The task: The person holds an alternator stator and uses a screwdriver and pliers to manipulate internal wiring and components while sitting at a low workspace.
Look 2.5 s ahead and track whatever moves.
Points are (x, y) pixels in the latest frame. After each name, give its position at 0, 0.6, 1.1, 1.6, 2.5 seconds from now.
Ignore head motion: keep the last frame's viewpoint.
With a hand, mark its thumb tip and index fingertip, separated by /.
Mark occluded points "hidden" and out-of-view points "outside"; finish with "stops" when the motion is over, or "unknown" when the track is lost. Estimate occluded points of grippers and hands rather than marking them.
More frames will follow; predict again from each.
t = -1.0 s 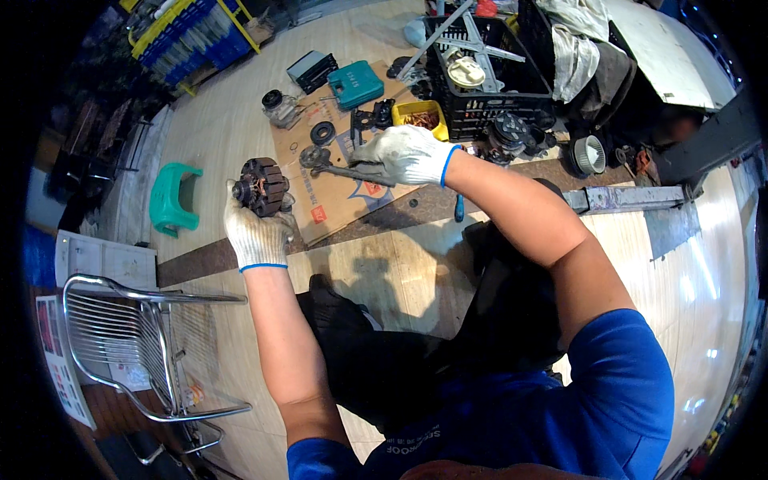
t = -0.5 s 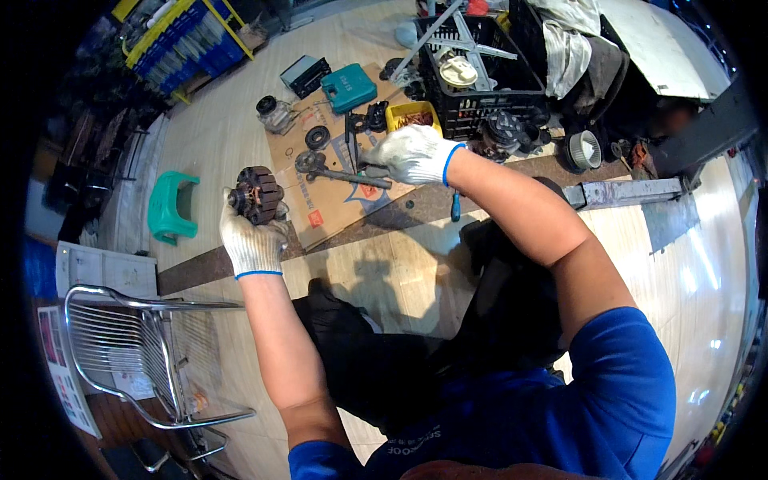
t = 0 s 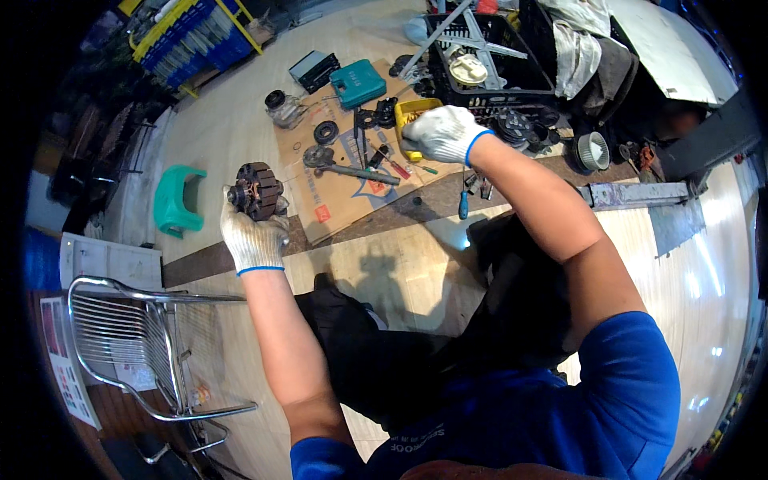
dark slotted motor armature with copper commutator: (257, 191) (278, 184) (297, 180) (307, 186) (309, 189)
left hand: (229, 188)/(247, 172) (243, 180)/(266, 167) (260, 170)/(274, 161) (272, 167)/(282, 162) (276, 165)/(291, 165)
right hand: (410, 144)/(420, 139) (375, 179)/(362, 133) (334, 193)/(335, 172) (351, 163)/(356, 152) (370, 156)/(377, 148)

